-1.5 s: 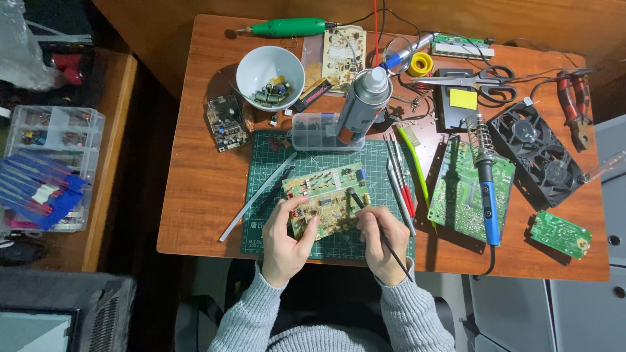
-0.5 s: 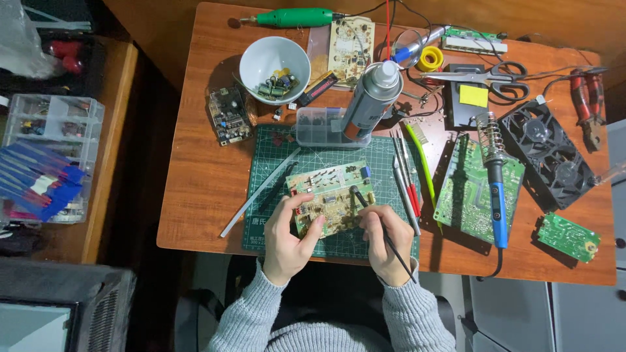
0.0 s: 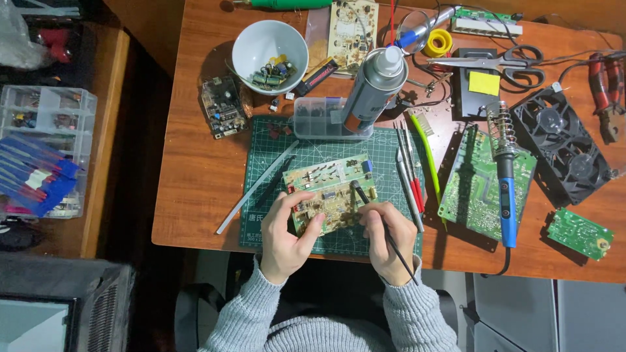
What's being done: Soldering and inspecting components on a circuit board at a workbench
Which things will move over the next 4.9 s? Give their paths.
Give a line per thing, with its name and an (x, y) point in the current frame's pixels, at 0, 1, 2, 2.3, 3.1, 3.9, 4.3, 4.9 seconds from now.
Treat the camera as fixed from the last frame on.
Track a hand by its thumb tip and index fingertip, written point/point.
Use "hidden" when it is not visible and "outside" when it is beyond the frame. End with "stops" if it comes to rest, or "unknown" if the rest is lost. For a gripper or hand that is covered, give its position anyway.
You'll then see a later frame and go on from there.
right hand: (374, 208)/(360, 213) (383, 209)/(365, 215) (381, 210)/(363, 214) (386, 211)/(368, 216) (382, 211)/(364, 214) stops

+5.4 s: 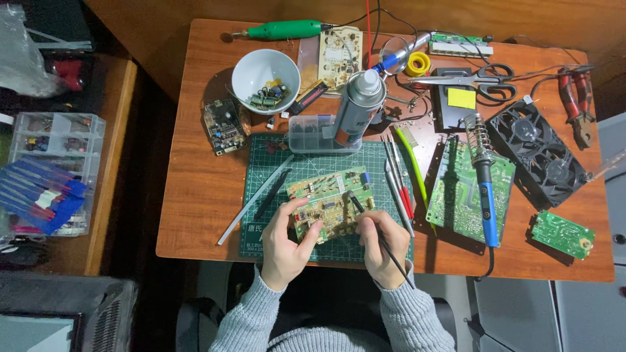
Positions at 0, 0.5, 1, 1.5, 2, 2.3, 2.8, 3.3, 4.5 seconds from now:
thin black brush: (381, 241) (381, 240) (381, 240) (381, 240) (382, 242) (379, 240) (379, 240) (377, 239) (394, 250)
right hand: (369, 216)/(356, 221) (368, 217)/(355, 221) (369, 216)/(356, 221) (368, 217)/(356, 222) (366, 219)/(357, 223) (364, 218)/(356, 222) (364, 219)/(356, 222) (361, 216)/(352, 222) (396, 235)/(366, 237)

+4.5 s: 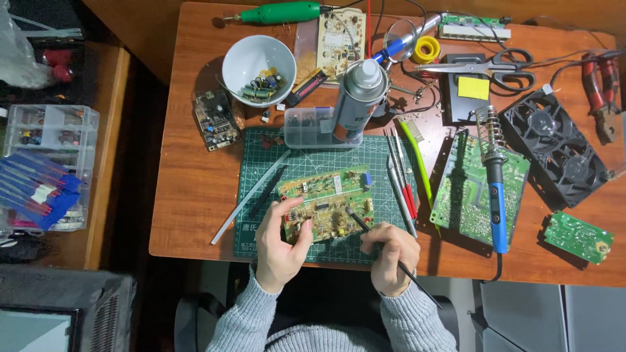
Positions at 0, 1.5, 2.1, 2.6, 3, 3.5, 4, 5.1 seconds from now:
thin black brush: (393, 257) (380, 261) (378, 268) (371, 264) (384, 269) (370, 257) stops
left hand: (306, 220)/(299, 201) (305, 222)/(299, 201) (308, 223)/(299, 200) (308, 223)/(298, 200) (308, 224)/(299, 200) (308, 224)/(299, 200) (308, 223)/(299, 201) (293, 223)/(296, 199)
right hand: (395, 243)/(364, 241) (374, 243)/(349, 252) (371, 252)/(349, 263) (364, 251)/(339, 260) (384, 250)/(352, 260) (364, 244)/(344, 252) (357, 245)/(336, 248) (359, 234)/(346, 245)

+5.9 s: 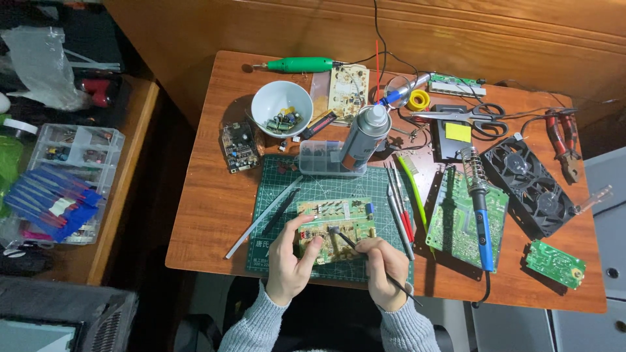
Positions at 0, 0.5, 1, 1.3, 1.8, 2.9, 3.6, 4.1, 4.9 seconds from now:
right hand: (377, 246)/(358, 250) (382, 249)/(364, 253) (390, 267)/(362, 263) (388, 266)/(362, 262) (385, 263)/(362, 261) (389, 255)/(368, 258) (388, 255)/(367, 256) (386, 255)/(366, 257) (381, 251)/(361, 256)

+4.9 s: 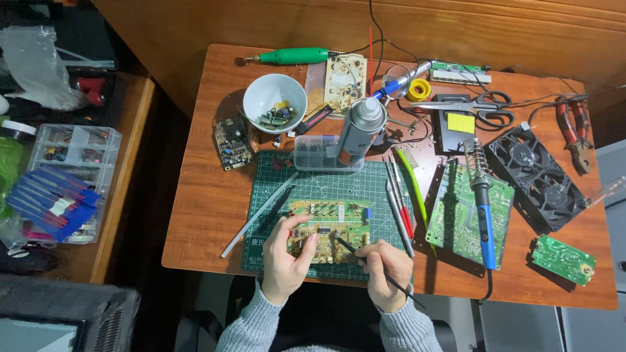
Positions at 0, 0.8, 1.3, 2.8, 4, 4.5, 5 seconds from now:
right hand: (376, 249)/(357, 254) (391, 247)/(365, 257) (386, 249)/(360, 259) (382, 245)/(359, 253) (381, 247)/(360, 253) stops

